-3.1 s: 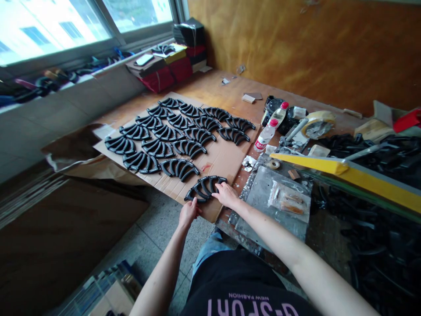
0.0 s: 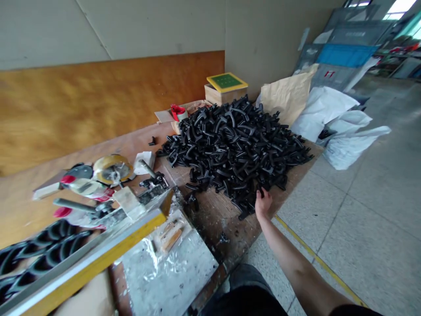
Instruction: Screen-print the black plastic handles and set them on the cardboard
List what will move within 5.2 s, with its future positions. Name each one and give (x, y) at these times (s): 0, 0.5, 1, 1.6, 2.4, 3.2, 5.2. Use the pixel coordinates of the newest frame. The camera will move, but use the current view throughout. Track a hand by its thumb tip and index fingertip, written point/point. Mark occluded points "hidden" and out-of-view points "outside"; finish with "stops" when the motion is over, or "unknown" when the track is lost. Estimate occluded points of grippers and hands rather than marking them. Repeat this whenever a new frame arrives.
screen-printing frame with green mesh: (99, 246) (99, 246) (99, 246) (99, 246) (160, 270) (169, 263) (104, 245)
small squeegee: (130, 203) (130, 203) (130, 203) (130, 203) (130, 203) (141, 248) (82, 248)
black plastic handle: hidden hidden (222, 195) (162, 239) hidden hidden hidden
right hand: (260, 192)/(262, 189) (230, 196)/(232, 192) (220, 202)/(227, 188) (165, 238)/(168, 227) (179, 198)/(176, 189) (156, 245)/(154, 248) (165, 243)/(158, 244)

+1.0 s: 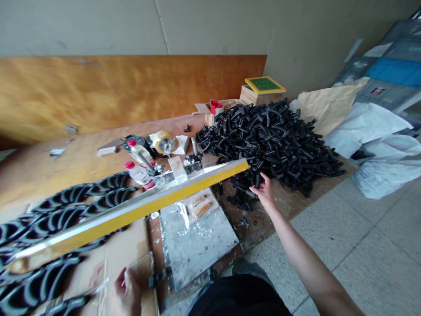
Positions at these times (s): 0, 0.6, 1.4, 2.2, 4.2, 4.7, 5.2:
screen-printing frame with green mesh: (155, 202) (155, 202) (194, 228) (197, 227) (172, 190) (191, 232) (166, 213)
small squeegee: (178, 168) (178, 168) (178, 168) (186, 204) (168, 182) stops
black plastic handle: (257, 180) (196, 205) hidden hidden hidden (126, 276) (126, 276)
right hand: (251, 188)/(257, 178) (199, 205)/(202, 198) (216, 175)/(214, 168) (195, 206)/(193, 209) (199, 209)/(193, 208) (218, 173)/(215, 173) (192, 216)/(190, 209)

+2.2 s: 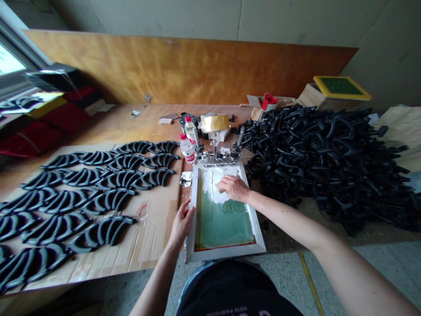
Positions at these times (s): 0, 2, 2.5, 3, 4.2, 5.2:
screen-printing frame with green mesh: (222, 209) (221, 167) (224, 211) (222, 184) (221, 208) (225, 170)
small squeegee: (220, 185) (219, 161) (219, 161) (219, 161) (221, 187) (223, 153)
left hand: (195, 206)/(192, 201) (170, 167)/(183, 166) (187, 201)/(192, 200) (173, 174)/(186, 175) (195, 207)/(192, 201) (211, 198)/(215, 199)
right hand: (226, 191)/(223, 192) (227, 195)/(221, 192) (255, 169)/(252, 168) (220, 198)/(220, 192) (225, 194)/(224, 196) (222, 198)/(223, 196)

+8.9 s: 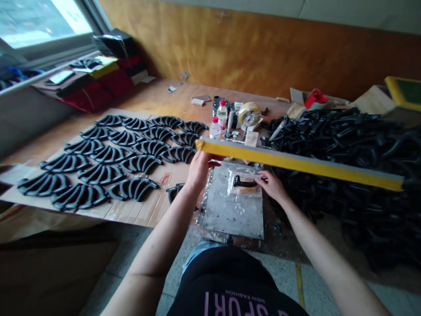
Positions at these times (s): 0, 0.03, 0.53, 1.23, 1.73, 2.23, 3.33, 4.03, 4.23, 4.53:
screen-printing frame with green mesh: (276, 161) (271, 163) (238, 159) (249, 155) (246, 189) (240, 197) (265, 156) (258, 160) stops
small squeegee: (251, 140) (251, 140) (251, 140) (251, 140) (251, 140) (246, 168) (251, 141) stops
black plastic handle: (243, 183) (243, 183) (171, 193) (167, 196) (165, 198) stops
black plastic handle: hidden hidden hidden (241, 182) hidden hidden (244, 183) (152, 208) (157, 204) (157, 204)
black plastic handle: hidden hidden hidden hidden hidden hidden hidden (273, 186) (277, 183) (247, 183)
left hand: (205, 148)/(213, 145) (205, 148)/(212, 145) (181, 198)/(185, 206) (198, 153)/(204, 158) (206, 167)/(215, 172) (215, 190)/(211, 184) (211, 147)/(216, 144) (162, 207)/(170, 213) (163, 205)/(164, 219) (180, 184)/(179, 193)
right hand: (255, 183)/(255, 176) (255, 183)/(255, 176) (272, 196)/(268, 193) (245, 187)/(240, 183) (270, 175)/(267, 170) (246, 172)/(242, 173) (268, 171)/(268, 169) (278, 185)/(275, 185) (280, 185)/(279, 186) (252, 187)/(249, 183)

